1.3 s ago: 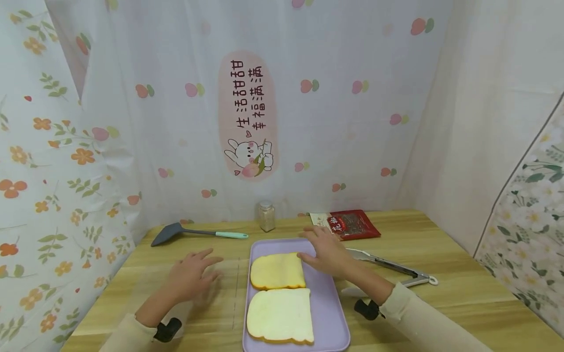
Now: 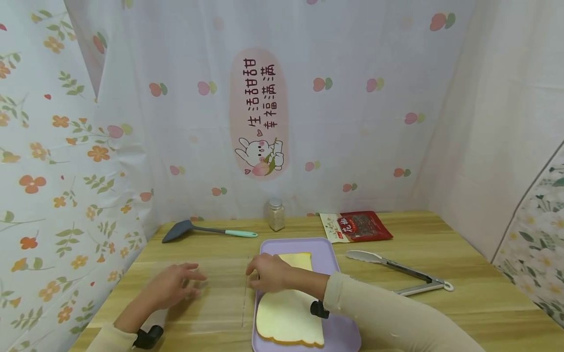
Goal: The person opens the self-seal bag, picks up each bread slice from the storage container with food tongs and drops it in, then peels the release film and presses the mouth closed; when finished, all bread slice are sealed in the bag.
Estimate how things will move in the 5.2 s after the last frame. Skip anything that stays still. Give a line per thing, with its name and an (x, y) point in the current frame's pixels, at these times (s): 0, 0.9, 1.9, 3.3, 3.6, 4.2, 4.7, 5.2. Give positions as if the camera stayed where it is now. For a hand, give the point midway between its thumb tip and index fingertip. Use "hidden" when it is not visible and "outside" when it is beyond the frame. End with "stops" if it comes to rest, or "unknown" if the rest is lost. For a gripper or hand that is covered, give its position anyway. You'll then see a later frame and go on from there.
left hand: (206, 289) (203, 292) (197, 286) (193, 279) (193, 279) (195, 279) stops
right hand: (250, 282) (244, 297) (244, 299) (225, 296) (229, 301) (226, 304) stops

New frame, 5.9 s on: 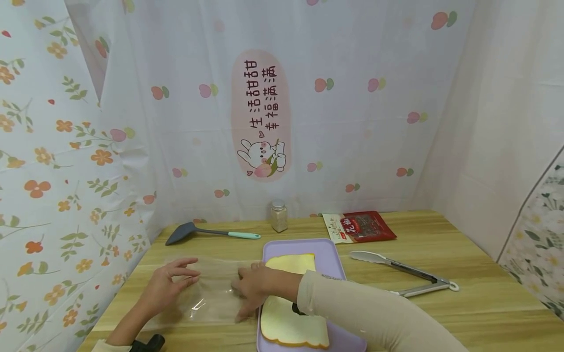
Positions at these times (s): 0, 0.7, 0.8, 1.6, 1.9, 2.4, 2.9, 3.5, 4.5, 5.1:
right hand: (236, 305) (246, 298) (248, 296) (288, 282) (308, 282) (327, 281) (349, 281) (374, 283) (393, 279) (393, 277)

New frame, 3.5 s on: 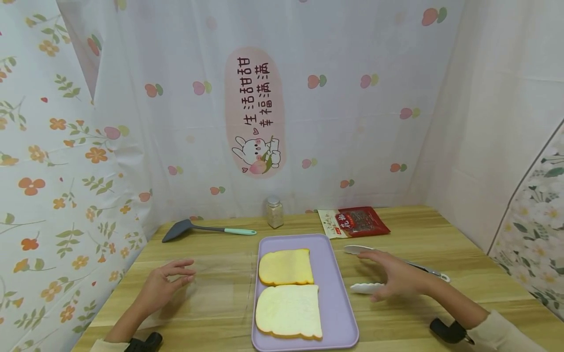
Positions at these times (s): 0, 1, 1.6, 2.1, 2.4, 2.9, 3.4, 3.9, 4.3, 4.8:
metal food tongs with white tips: (398, 264) (398, 264) (395, 264) (391, 261) (381, 259) (359, 254) (353, 253) (352, 251) (342, 249) (339, 250)
right hand: (367, 277) (386, 272) (386, 270) (381, 267) (369, 264) (348, 260) (342, 258) (342, 255) (331, 256) (328, 258)

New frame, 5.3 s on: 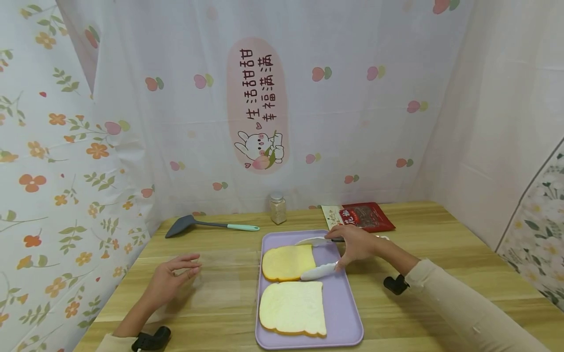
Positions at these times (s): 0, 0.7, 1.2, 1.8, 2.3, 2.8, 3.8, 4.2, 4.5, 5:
metal food tongs with white tips: (344, 247) (345, 246) (337, 248) (320, 252) (309, 254) (308, 252) (289, 256) (279, 258) (273, 260) (264, 261)
yellow bread slice: (289, 263) (288, 261) (279, 265) (262, 272) (251, 276) (248, 275) (232, 277) (223, 280) (218, 282) (210, 283)
right hand: (332, 255) (333, 255) (326, 256) (308, 261) (298, 263) (296, 262) (278, 266) (269, 269) (264, 270) (256, 270)

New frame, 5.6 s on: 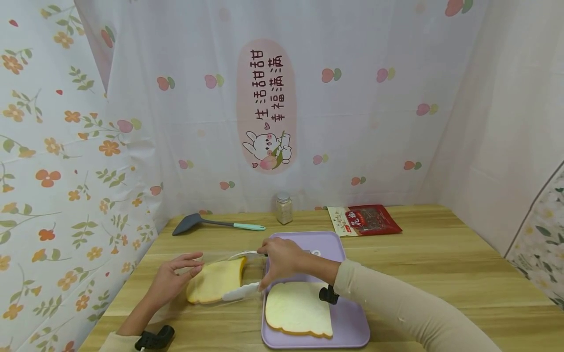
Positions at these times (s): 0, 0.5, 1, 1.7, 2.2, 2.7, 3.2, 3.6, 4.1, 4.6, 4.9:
metal food tongs with white tips: (268, 262) (268, 264) (266, 261) (276, 262) (286, 262) (308, 262) (334, 278) (349, 287) (355, 293) stops
right hand: (260, 272) (261, 276) (259, 273) (268, 275) (280, 275) (300, 275) (325, 292) (338, 303) (343, 308) stops

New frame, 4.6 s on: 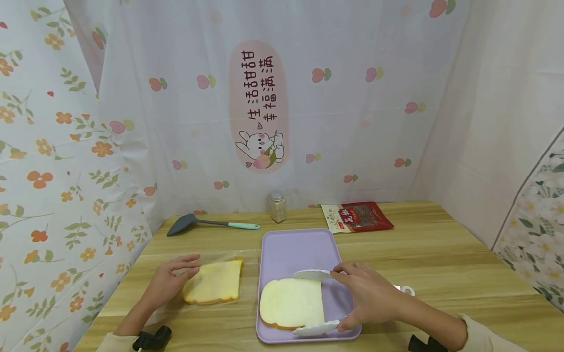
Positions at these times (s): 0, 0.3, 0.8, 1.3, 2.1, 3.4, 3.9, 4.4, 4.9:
metal food tongs with white tips: (347, 287) (345, 286) (340, 283) (339, 281) (338, 283) (349, 281) (348, 278) (344, 271) (337, 260)
pale white bread slice: (292, 304) (292, 304) (292, 304) (291, 303) (290, 302) (292, 302) (290, 299) (287, 288) (279, 274)
right hand: (335, 302) (334, 301) (330, 299) (328, 297) (327, 298) (338, 296) (338, 294) (334, 285) (326, 273)

